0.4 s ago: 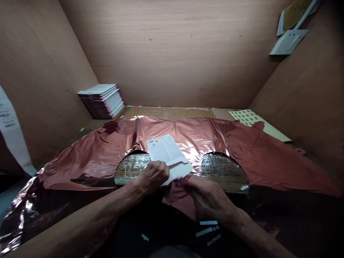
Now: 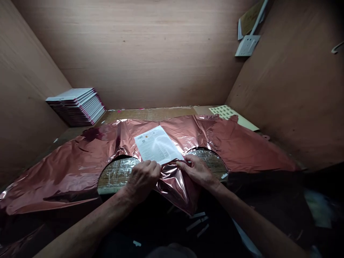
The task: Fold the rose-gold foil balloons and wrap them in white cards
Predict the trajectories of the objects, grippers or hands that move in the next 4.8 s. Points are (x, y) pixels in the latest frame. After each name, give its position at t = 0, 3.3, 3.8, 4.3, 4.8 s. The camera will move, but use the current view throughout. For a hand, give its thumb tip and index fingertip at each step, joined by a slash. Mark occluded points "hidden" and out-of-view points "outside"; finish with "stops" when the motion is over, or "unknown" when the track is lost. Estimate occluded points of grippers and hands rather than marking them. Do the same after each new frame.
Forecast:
white printed card sleeve: (157, 148) hidden (162, 170) (167, 163) (172, 163)
left hand: (157, 169)/(157, 174) (85, 175)/(87, 166) (162, 174)/(163, 160) (166, 169)/(168, 159) (168, 168)/(169, 157)

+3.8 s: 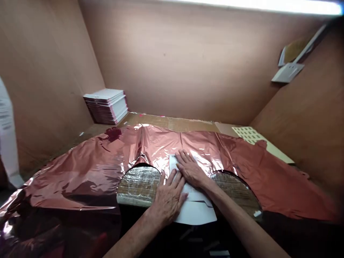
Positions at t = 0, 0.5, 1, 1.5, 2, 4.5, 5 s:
white printed card sleeve: (189, 190) (197, 183) (200, 184) (202, 181) (199, 173) (104, 90) (105, 97)
left hand: (186, 194)/(186, 177) (190, 188)/(191, 176) (192, 188)/(192, 174) (189, 211)/(191, 207) (184, 187)/(181, 184) (116, 93)/(107, 87) (120, 99)/(116, 95)
right hand: (178, 160)/(175, 152) (202, 202)/(199, 198) (217, 243)/(217, 224) (214, 213)/(209, 208) (198, 212)/(198, 192) unknown

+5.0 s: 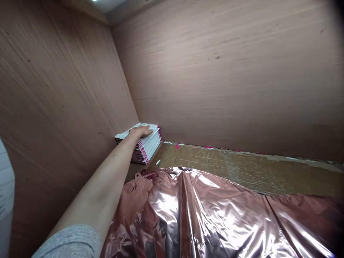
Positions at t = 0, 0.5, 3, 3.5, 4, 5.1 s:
rose-gold foil balloon: (226, 219) (226, 219) hidden (258, 216) (288, 246) (243, 230)
left hand: (153, 130)/(149, 125) (110, 243)/(109, 195) unknown

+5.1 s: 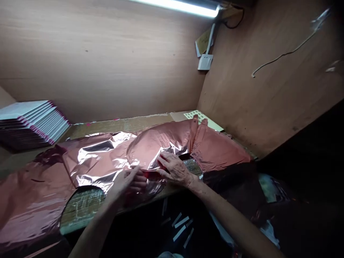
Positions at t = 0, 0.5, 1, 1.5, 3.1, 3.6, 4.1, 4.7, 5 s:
rose-gold foil balloon: (137, 154) (140, 154) (140, 157) (160, 145) (156, 155) (168, 142) (162, 167) (151, 158) (150, 152)
left hand: (140, 169)/(140, 175) (132, 171)/(128, 162) unknown
right hand: (158, 171)/(158, 160) (157, 191)/(154, 175) (159, 196)/(151, 192) (161, 199)/(156, 197) (194, 124)/(197, 127) (210, 142)/(212, 148) (194, 186)/(187, 182) (184, 168)/(180, 156) unknown

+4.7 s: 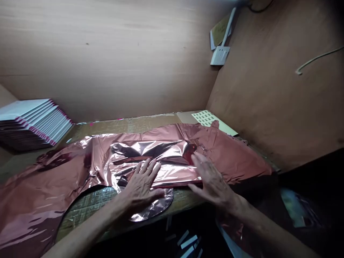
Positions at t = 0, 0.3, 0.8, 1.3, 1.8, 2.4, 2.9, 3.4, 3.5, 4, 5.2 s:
rose-gold foil balloon: (156, 166) (156, 160) (153, 147) (155, 144) (164, 177) (156, 188) (155, 175) (162, 197) (165, 203) (159, 173) (140, 212)
left hand: (164, 194)/(162, 165) (150, 181)/(157, 167) (151, 142)/(143, 144) (157, 138)/(151, 132) (165, 195)/(163, 165) (149, 214)/(154, 203) (155, 193)/(143, 176) (167, 256)/(170, 208) outside/(165, 207) (151, 174)/(147, 175) (129, 185)/(127, 180)

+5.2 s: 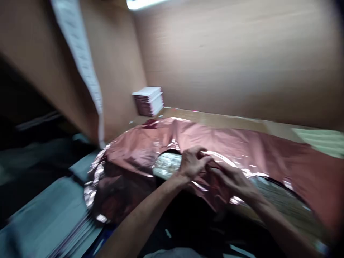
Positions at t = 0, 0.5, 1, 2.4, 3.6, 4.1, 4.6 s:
rose-gold foil balloon: (212, 183) (209, 200) (204, 223) (243, 201) (219, 194) (213, 183) hidden
white printed card sleeve: hidden (52, 219) (136, 166) (222, 153) hidden (222, 170) (223, 181)
left hand: (210, 157)/(207, 153) (41, 218)/(9, 232) (120, 157)/(107, 148) (221, 180)/(220, 183) unknown

